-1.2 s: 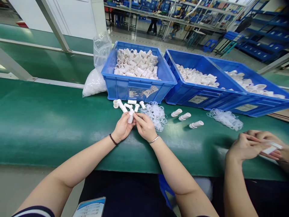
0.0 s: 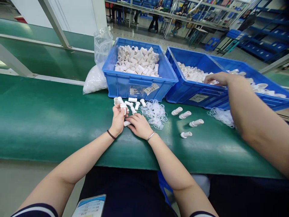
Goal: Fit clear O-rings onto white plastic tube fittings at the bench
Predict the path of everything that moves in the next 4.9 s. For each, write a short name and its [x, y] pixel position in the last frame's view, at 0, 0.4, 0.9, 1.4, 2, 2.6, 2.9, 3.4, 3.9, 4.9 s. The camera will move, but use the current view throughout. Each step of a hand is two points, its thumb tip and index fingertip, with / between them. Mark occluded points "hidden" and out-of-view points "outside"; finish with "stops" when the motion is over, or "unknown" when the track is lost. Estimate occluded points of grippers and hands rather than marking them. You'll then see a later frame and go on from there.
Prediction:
white plastic tube fitting: [127, 124] [132, 116] [133, 117] [140, 118] [134, 114] [136, 119] [137, 121] [135, 115] [133, 119] [176, 128]
white plastic tube fitting: [133, 110] [133, 110] [133, 110] [134, 121] hidden hidden hidden hidden hidden [180, 119]
white plastic tube fitting: [123, 108] [122, 108] [122, 108] [122, 108] [122, 108] [122, 108] [122, 108] [122, 108] [122, 108] [129, 125]
white plastic tube fitting: hidden hidden hidden [128, 114] [128, 114] [128, 114] [128, 114] hidden hidden [133, 118]
clear O-ring: hidden hidden hidden hidden hidden [138, 113] [140, 121] [136, 114] [134, 114] hidden
left hand: [123, 106]/[120, 104] [134, 116]/[132, 112] [137, 119]/[134, 114] [139, 123]/[139, 116] [136, 116]/[135, 109] [140, 121]/[138, 118] [140, 124]/[139, 120] [136, 116]/[135, 114] [133, 113]/[134, 111] [131, 127]/[134, 115]
right hand: [129, 125]/[126, 120] [136, 118]/[134, 113] [136, 113]/[132, 111] [145, 112]/[143, 111] [140, 117]/[140, 119] [143, 115]/[142, 117] [142, 116]/[141, 118] [138, 115]/[137, 116] [138, 116]/[139, 115] [181, 119]/[183, 116]

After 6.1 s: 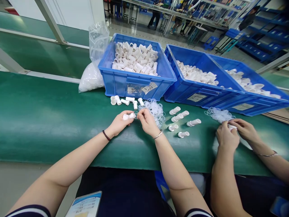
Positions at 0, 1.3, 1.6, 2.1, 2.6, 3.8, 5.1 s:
white plastic tube fitting: [132, 116] [130, 117] [131, 118] [131, 119] [131, 119] [178, 126] [178, 126]
left hand: [135, 120]/[134, 114] [132, 114]/[131, 113] [131, 114]/[131, 114] [132, 115]/[132, 116] [132, 114]/[131, 116] [128, 112]/[125, 109] [134, 123]/[132, 120]
right hand: [140, 114]/[139, 116] [135, 115]/[134, 114] [134, 115]/[134, 114] [135, 116]/[135, 114] [135, 116]/[134, 114] [177, 126]/[180, 122] [136, 115]/[135, 117]

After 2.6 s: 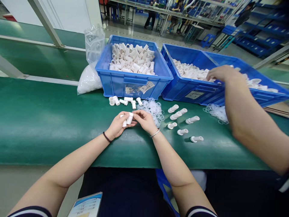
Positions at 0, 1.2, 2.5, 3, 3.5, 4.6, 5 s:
white plastic tube fitting: [124, 122] [124, 112] [129, 120] [128, 113] [126, 118] [187, 131] [186, 133]
white plastic tube fitting: [130, 118] [176, 123] stops
clear O-ring: hidden hidden [133, 119] [130, 112] [127, 114] hidden hidden
left hand: [130, 114]/[130, 115] [126, 111]/[124, 109] [132, 123]/[131, 120] [129, 114]/[129, 113] [127, 112]/[129, 115] [114, 105]/[114, 99] [118, 106]/[116, 103]
right hand: [133, 115]/[132, 114] [176, 124]/[178, 120] [135, 115]/[133, 117] [132, 113]/[130, 113] [131, 114]/[130, 113] [188, 129]/[194, 124] [144, 109]/[142, 107]

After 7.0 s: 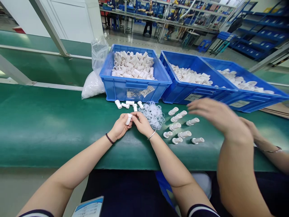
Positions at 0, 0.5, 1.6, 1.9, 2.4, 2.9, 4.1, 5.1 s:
white plastic tube fitting: [129, 119] [128, 120] [129, 117] [151, 111] [148, 113] [144, 115] hidden [141, 120]
white plastic tube fitting: [118, 104] [118, 104] [118, 104] [118, 102] [115, 107] [125, 113] [129, 119] [141, 113]
clear O-ring: hidden hidden hidden hidden hidden [137, 114] [133, 119] hidden
left hand: [129, 114]/[129, 117] [128, 114]/[129, 116] [130, 116]/[127, 114] [128, 113]/[126, 106] [117, 110]/[116, 106] [128, 117]/[129, 111] [132, 122]/[132, 119] [126, 111]/[126, 112]
right hand: [133, 117]/[131, 115] [131, 118]/[130, 115] [132, 118]/[132, 113] [151, 105]/[150, 104] [144, 113]/[143, 113] [139, 113]/[138, 113] [133, 117]/[132, 118] [145, 108]/[140, 110]

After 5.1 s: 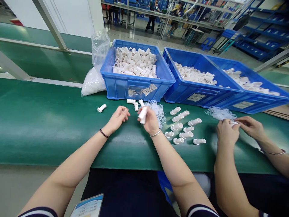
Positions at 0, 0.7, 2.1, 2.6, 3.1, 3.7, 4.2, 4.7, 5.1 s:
white plastic tube fitting: [143, 120] hidden [140, 121] [138, 120] [139, 119] [140, 117] [142, 107] [186, 121] [186, 122]
white plastic tube fitting: [102, 108] [123, 111] [132, 114] [128, 117] [131, 118] [130, 113] [136, 108] [173, 117] [196, 122]
left hand: [127, 109]/[127, 111] [125, 111]/[122, 104] [131, 115]/[131, 113] [129, 112]/[130, 116] [129, 112]/[128, 110] [130, 113]/[126, 107] [132, 116]/[129, 108] [130, 116]/[130, 114] [128, 115]/[129, 112]
right hand: [146, 107]/[142, 109] [143, 111]/[142, 112] [134, 114]/[133, 114] [132, 115]/[133, 116] [125, 126]/[132, 108] [129, 121]/[137, 107] [143, 111]/[142, 109] [182, 113]/[177, 109] [159, 107]/[158, 107]

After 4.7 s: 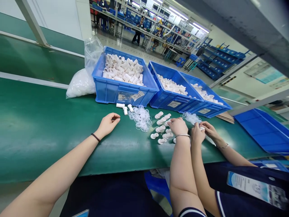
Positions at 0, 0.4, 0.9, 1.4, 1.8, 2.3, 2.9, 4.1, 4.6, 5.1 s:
white plastic tube fitting: [156, 119] [175, 124] stops
white plastic tube fitting: [120, 105] [120, 105] [121, 105] [115, 111] [122, 121] [121, 121] [129, 125] [123, 123] [129, 115] [128, 127]
white plastic tube fitting: [126, 111] [126, 111] [126, 111] [126, 111] [126, 111] [111, 117] [121, 120] [116, 118] [117, 117] [122, 118]
clear O-ring: hidden hidden hidden [133, 115] [126, 120] [125, 121] hidden hidden hidden hidden
left hand: [120, 119]/[120, 118] [119, 118]/[119, 116] [117, 111]/[123, 106] [117, 113]/[120, 108] [127, 125]/[124, 118] [123, 124]/[124, 121] [123, 115]/[123, 119] [124, 123]/[119, 122] [122, 120]/[119, 118] [125, 122]/[123, 117]
right hand: [165, 117]/[161, 113] [146, 111]/[146, 112] [133, 108]/[132, 109] [138, 112]/[136, 113] [128, 118]/[127, 118] [127, 119]/[125, 119] [127, 116]/[125, 117] [124, 123]/[121, 121] [126, 117]/[127, 112] [129, 115]/[126, 110]

